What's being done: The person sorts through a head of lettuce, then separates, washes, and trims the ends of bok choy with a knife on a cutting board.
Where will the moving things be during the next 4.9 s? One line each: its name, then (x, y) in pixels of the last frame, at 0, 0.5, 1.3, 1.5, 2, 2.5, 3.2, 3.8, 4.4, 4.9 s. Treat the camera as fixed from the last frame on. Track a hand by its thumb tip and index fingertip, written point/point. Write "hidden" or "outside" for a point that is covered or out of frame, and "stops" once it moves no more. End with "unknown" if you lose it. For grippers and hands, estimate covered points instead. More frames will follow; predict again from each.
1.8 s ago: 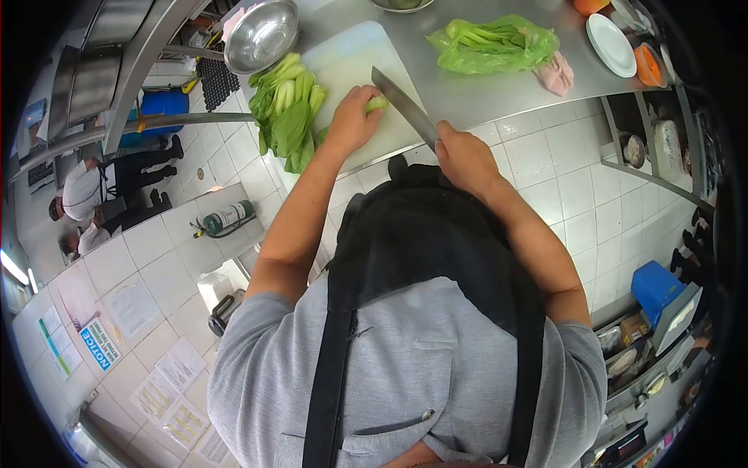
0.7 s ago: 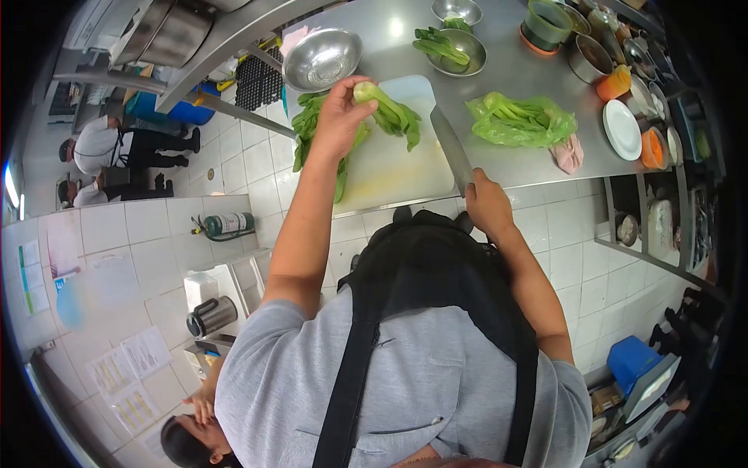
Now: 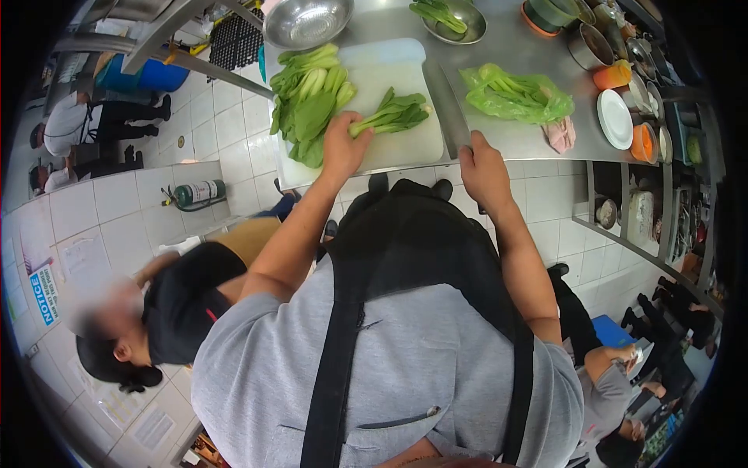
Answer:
large kitchen knife: (450, 111) (418, 115) (441, 105) (435, 124) (428, 123) (413, 121) (444, 164) (449, 165) (441, 153) (436, 147)
bok choy head: (388, 116) (380, 128) (367, 102) (372, 69) (385, 82) (382, 83) (389, 77) (452, 16) (450, 8) (450, 8)
left hand: (370, 130)/(359, 120) (363, 143)/(354, 134) (352, 121)/(343, 110) (376, 104)/(372, 86) (390, 115)/(391, 99) (385, 112)/(390, 98) (389, 97)/(413, 92) (446, 4)/outside (330, 60)/(329, 60) (331, 61)/(333, 57)
right hand: (464, 147)/(472, 147) (440, 149)/(447, 144) (461, 141)/(469, 137) (455, 154)/(461, 150) (449, 157)/(456, 154) (435, 153)/(442, 148) (470, 195)/(477, 192) (472, 197)/(479, 194) (466, 183)/(471, 177) (461, 178)/(468, 172)

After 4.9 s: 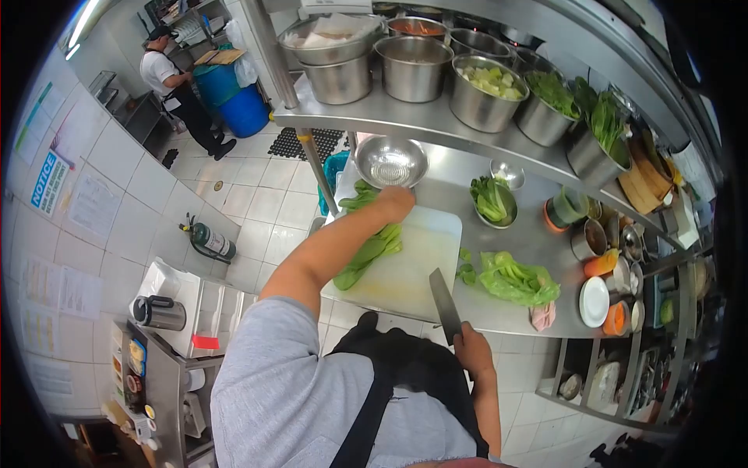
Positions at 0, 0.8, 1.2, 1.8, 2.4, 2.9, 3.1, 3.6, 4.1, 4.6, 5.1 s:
large kitchen knife: (446, 308) (452, 299) (449, 296) (443, 289) (457, 302) (462, 264) (443, 280) (449, 294) (444, 291) (436, 283) (441, 295)
bok choy head: (383, 208) (405, 279) (404, 277) (407, 279) (436, 260) (424, 272) (417, 275) (423, 229) (424, 241) stops
left hand: (396, 211)/(398, 209) (423, 285)/(434, 275) (423, 286)/(436, 278) (422, 286)/(433, 272) (415, 272)/(423, 256) (395, 292)/(407, 284) (393, 295)/(404, 285) (410, 270)/(426, 254) (419, 272)/(425, 263) (419, 274)/(423, 266) (408, 276)/(416, 268)
right hand: (457, 335)/(464, 333) (458, 327)/(462, 326) (457, 329)/(461, 327) (448, 323)/(453, 321) (459, 328)/(463, 327) (457, 299)/(464, 298) (445, 307)/(451, 305) (453, 320)/(456, 320) (451, 322)/(456, 321) (447, 318)/(450, 314) (455, 327)/(459, 324)

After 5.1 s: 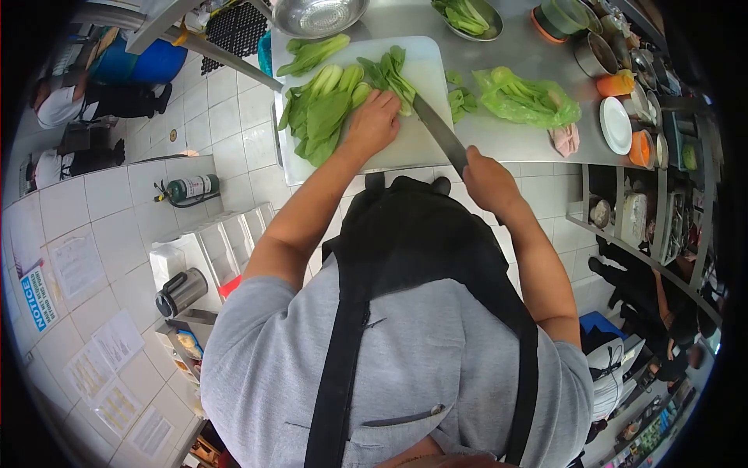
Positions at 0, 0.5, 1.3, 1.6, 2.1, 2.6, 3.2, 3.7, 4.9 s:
large kitchen knife: (441, 133) (462, 157) (460, 152) (450, 142) (453, 136) (458, 132) (464, 122) (453, 131) (468, 121)
bok choy head: (392, 80) (426, 34) (469, 18) stops
bok choy head: (313, 54) (313, 54) (321, 53) (369, 56) (405, 89) (401, 103) (405, 84) (403, 89) (411, 60)
left hand: (392, 121)/(398, 109) (439, 48)/(455, 45) (332, 54)/(332, 51) (378, 71)/(378, 65) (417, 116)/(432, 107) (421, 127)/(434, 112) (416, 103)/(423, 73) (409, 121)/(425, 101) (410, 91)/(423, 79)
right hand: (471, 170)/(475, 164) (485, 191)/(489, 188) (485, 190)/(490, 184) (470, 177)/(475, 175) (469, 171)/(475, 167) (474, 172)/(480, 169) (476, 160)/(480, 153) (469, 169)/(475, 165) (477, 157)/(483, 153)

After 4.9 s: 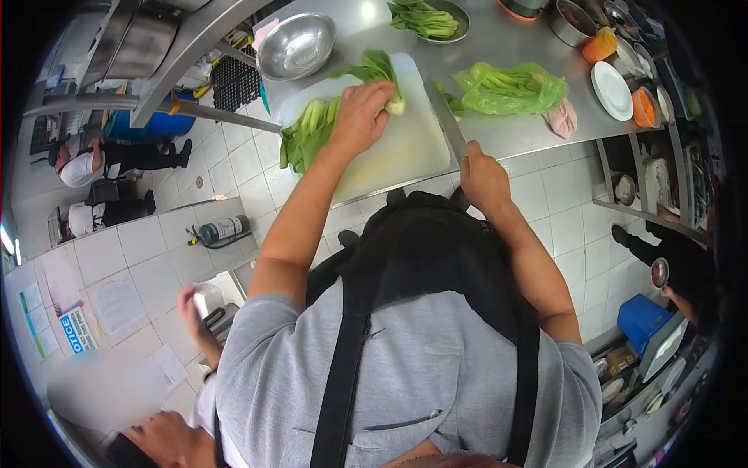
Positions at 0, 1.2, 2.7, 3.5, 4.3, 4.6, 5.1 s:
large kitchen knife: (449, 126) (441, 116) (417, 142) (435, 157) (470, 165) (452, 165) (446, 161)
bok choy head: (380, 82) (367, 139) (359, 116) (373, 111) (390, 106) (434, 8) (418, 26)
left hand: (384, 112)/(391, 97) (356, 161)/(366, 139) (389, 142)/(391, 128) (376, 135)/(385, 122) (395, 118)/(409, 115) (430, 24)/(437, 13) (334, 91)/(323, 85)
right hand: (465, 160)/(472, 155) (454, 138)/(461, 133) (447, 172)/(454, 168) (459, 183)/(458, 181) (495, 199)/(497, 195) (478, 195)/(483, 191) (474, 190)/(477, 184)

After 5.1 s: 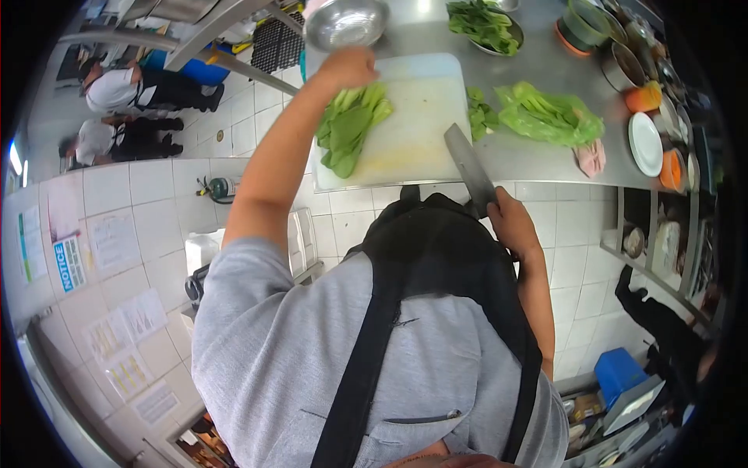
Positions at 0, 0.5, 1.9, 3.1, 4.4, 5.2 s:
large kitchen knife: (470, 170) (461, 153) (463, 115) (455, 113) (450, 133) (469, 146)
bok choy head: (351, 96) (369, 88) (421, 119) (406, 140) (407, 149) (416, 100)
left hand: (375, 75)/(366, 67) (386, 82)/(387, 65) (405, 160)/(419, 142) (376, 171)/(396, 157) (378, 162)/(395, 148) (404, 130)/(404, 109)
right hand: (491, 205)/(495, 200) (482, 187)/(488, 184) (474, 156)/(483, 153) (473, 154)/(481, 149) (476, 169)/(481, 163) (482, 181)/(489, 177)

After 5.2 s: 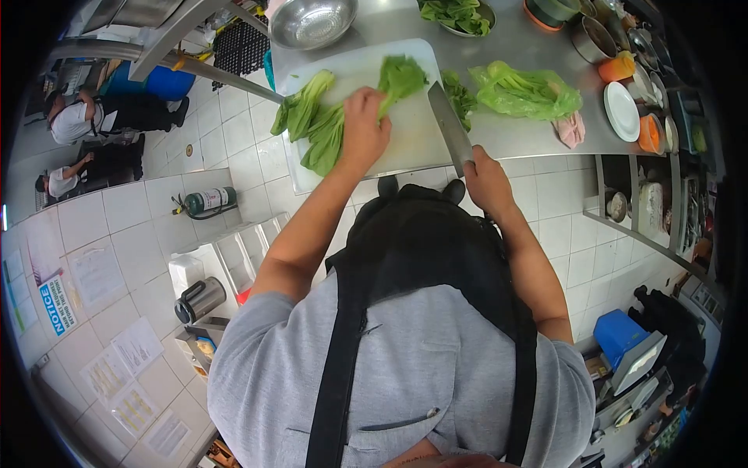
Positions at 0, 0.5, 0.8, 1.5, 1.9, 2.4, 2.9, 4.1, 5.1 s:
large kitchen knife: (451, 129) (448, 123) (437, 127) (424, 126) (414, 124) (429, 133) (441, 123) (444, 161) (463, 151)
bok choy head: (394, 87) (396, 98) (393, 93) (388, 93) (388, 93) (389, 92) (366, 67) (396, 95) (457, 7)
left hand: (384, 119)/(382, 97) (404, 137)/(398, 109) (403, 133)/(402, 112) (397, 134)/(403, 114) (397, 134)/(403, 116) (390, 133)/(398, 118) (371, 97)/(371, 80) (384, 125)/(393, 118) (468, 22)/(463, 20)
right hand: (468, 163)/(474, 158) (465, 159)/(471, 156) (463, 164)/(469, 160) (449, 160)/(456, 157) (431, 157)/(436, 150) (454, 166)/(459, 159) (463, 152)/(468, 145) (475, 192)/(479, 183) (486, 190)/(490, 185)

